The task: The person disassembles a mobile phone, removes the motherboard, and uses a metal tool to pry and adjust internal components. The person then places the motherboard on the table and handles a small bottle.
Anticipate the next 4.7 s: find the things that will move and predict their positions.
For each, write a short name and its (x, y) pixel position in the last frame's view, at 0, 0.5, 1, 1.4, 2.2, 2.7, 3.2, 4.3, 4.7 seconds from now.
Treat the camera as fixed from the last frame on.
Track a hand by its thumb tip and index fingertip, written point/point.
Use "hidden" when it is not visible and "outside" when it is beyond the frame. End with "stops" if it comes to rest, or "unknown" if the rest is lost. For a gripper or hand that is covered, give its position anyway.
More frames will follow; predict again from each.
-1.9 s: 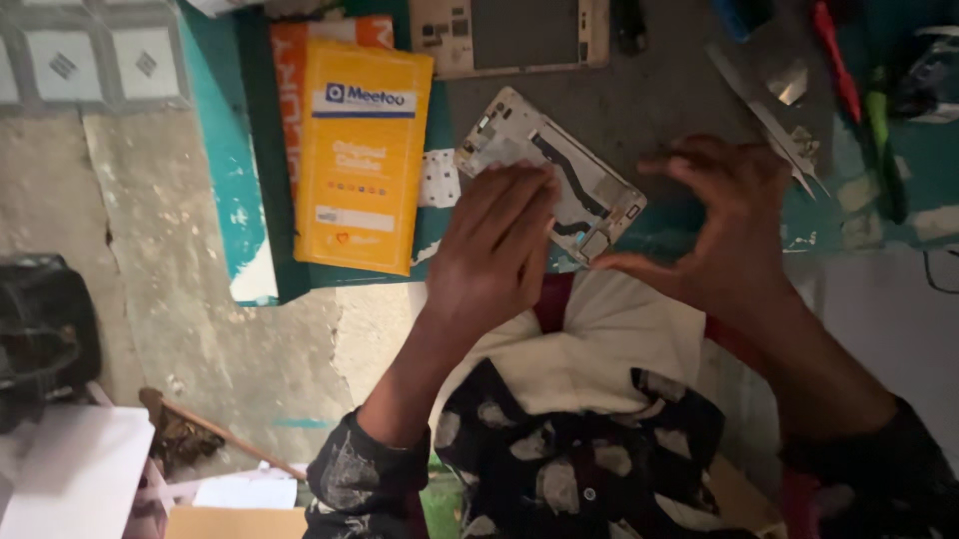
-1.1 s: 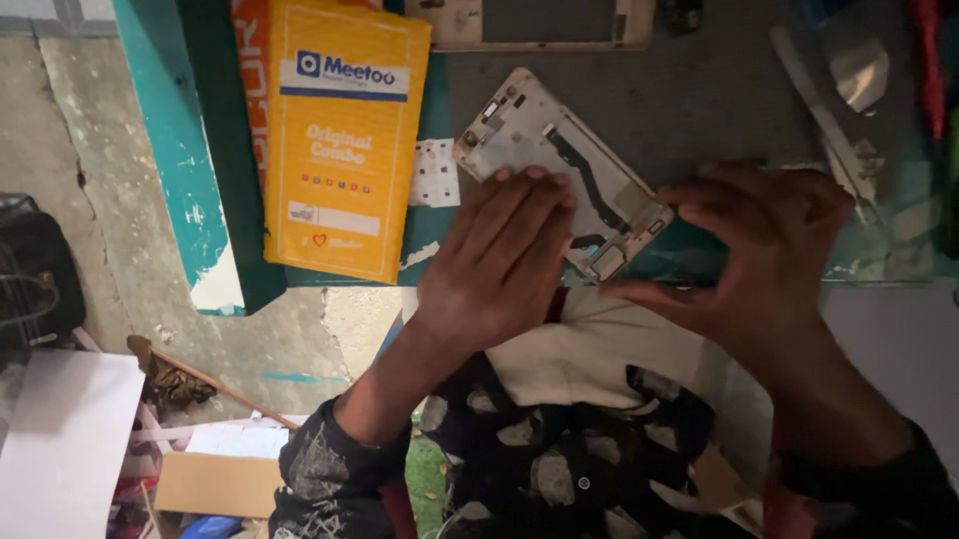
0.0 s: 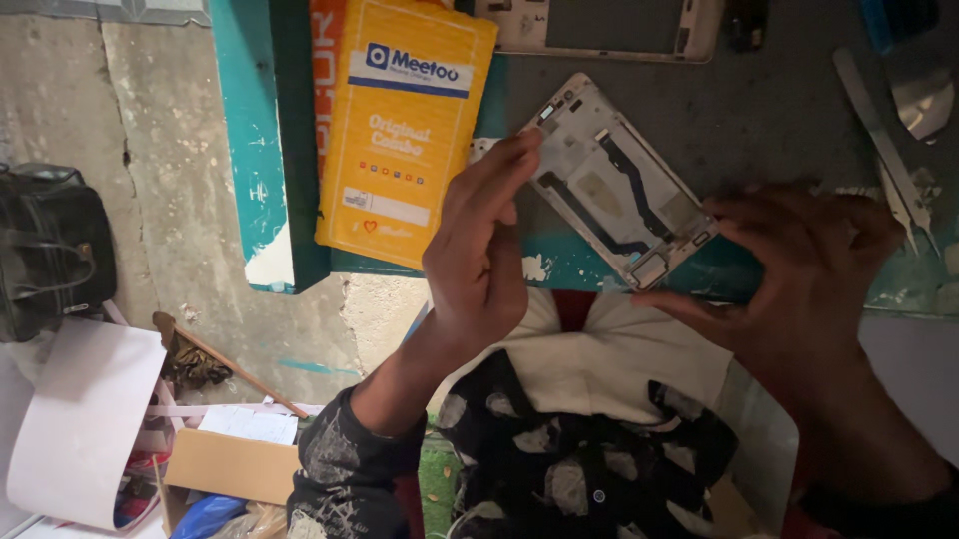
opened phone chassis with black flex cables: (616, 183) (613, 182) (613, 183) (608, 181) (607, 181) (574, 161) (561, 143) (558, 135) (552, 147)
left hand: (491, 218)/(523, 160) (502, 221)/(541, 163) (512, 207)/(542, 163) (508, 218)/(553, 172) (516, 234)/(559, 167) (520, 230)/(553, 163) (532, 222)/(568, 176) (572, 216)/(590, 200) (739, 262)/(760, 214)
right hand: (650, 308)/(728, 224) (655, 305)/(730, 229) (648, 301)/(728, 227) (650, 295)/(724, 222) (648, 294)/(722, 222) (616, 263)/(669, 183) (750, 167)/(814, 131) outside outside

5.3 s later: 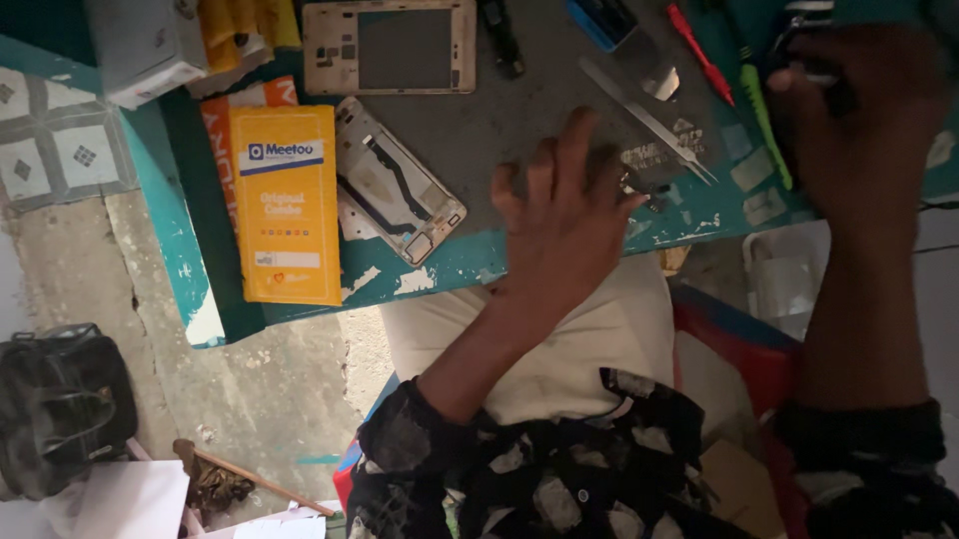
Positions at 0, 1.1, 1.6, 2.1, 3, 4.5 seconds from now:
small dark circuit board: (637, 187) (533, 188) (521, 186) (521, 186) (536, 189) (546, 195)
left hand: (636, 198)/(605, 158) (514, 174)/(493, 188) (424, 24)/(405, 20) unknown
right hand: (797, 97)/(812, 73) (791, 104)/(803, 72) (795, 68)/(801, 40) (598, 74)/(611, 57) (573, 226)/(582, 207) (581, 235)/(589, 203)

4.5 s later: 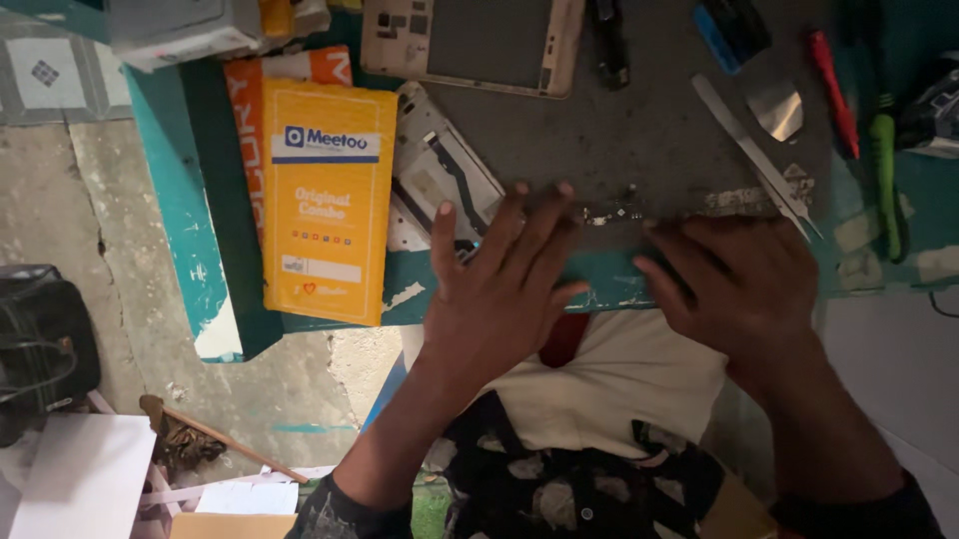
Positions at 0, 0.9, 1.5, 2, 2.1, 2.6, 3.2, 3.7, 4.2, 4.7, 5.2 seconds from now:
small dark circuit board: (605, 214) (617, 219) (620, 224) (620, 223) (620, 222) (625, 205) (626, 219) (623, 216) (636, 199) (621, 227) (583, 243)
left hand: (583, 281)/(565, 219) (576, 281)/(583, 228) (577, 278)/(584, 230) (592, 301)/(590, 240) (593, 303)/(591, 241) (593, 304)/(591, 240) (593, 324)/(605, 259) (586, 304)/(583, 238) (593, 268)/(591, 222) (645, 212)/(628, 230) (587, 240)/(582, 247)
right hand: (639, 264)/(657, 234) (645, 257)/(665, 208) (656, 244)/(666, 219) (656, 242)/(667, 216) (656, 242)/(667, 216) (645, 258)/(666, 234) (638, 283)/(680, 250) (639, 267)/(663, 229) (654, 238)/(673, 224) (646, 251)/(662, 242) (629, 283)/(635, 258)

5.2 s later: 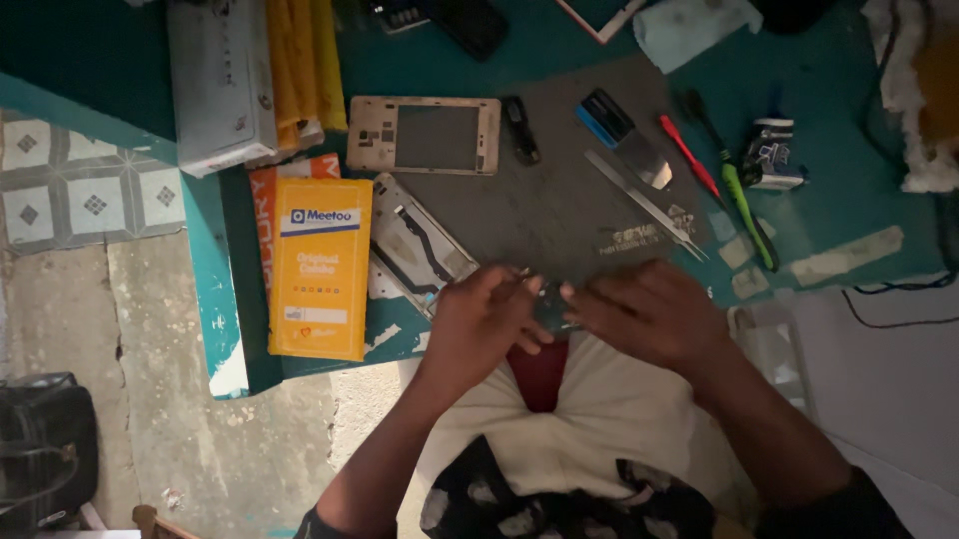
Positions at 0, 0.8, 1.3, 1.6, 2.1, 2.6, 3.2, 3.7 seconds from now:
small dark circuit board: (536, 292) (520, 296) (522, 297) (522, 298) (520, 291) (522, 292) (512, 297) (507, 298)
left hand: (534, 286)/(534, 293) (523, 315)/(521, 278) (524, 319)/(517, 279) (523, 320)/(517, 281) (520, 312)/(515, 272) (519, 311)/(519, 272) (513, 318)/(508, 277) (507, 312)/(504, 275)
right hand: (575, 320)/(571, 294) (572, 322)/(574, 292) (572, 319)/(574, 293) (575, 316)/(575, 293) (584, 306)/(581, 294) (583, 306)/(582, 294) (604, 299)/(604, 285) (893, 180)/(891, 172)

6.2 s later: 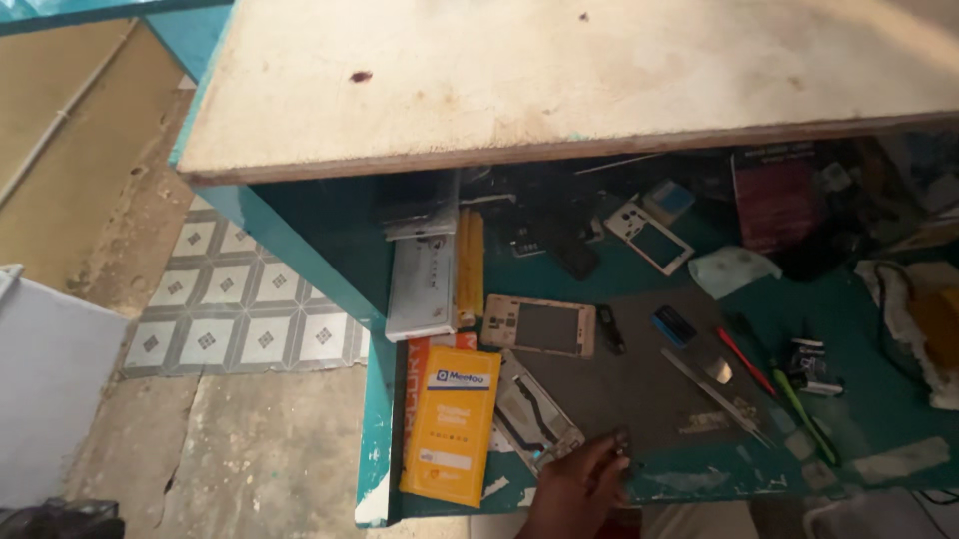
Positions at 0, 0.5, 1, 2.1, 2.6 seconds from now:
small dark circuit board: (622, 451) (624, 449) (622, 449) (605, 459) (603, 469)
clear plastic bottle with white nozzle: hidden hidden hidden (812, 462) (846, 473)
left hand: (620, 466)/(619, 441) (623, 464)/(621, 442) (621, 470)/(614, 441) (604, 478)/(602, 451) (604, 484)/(598, 456)

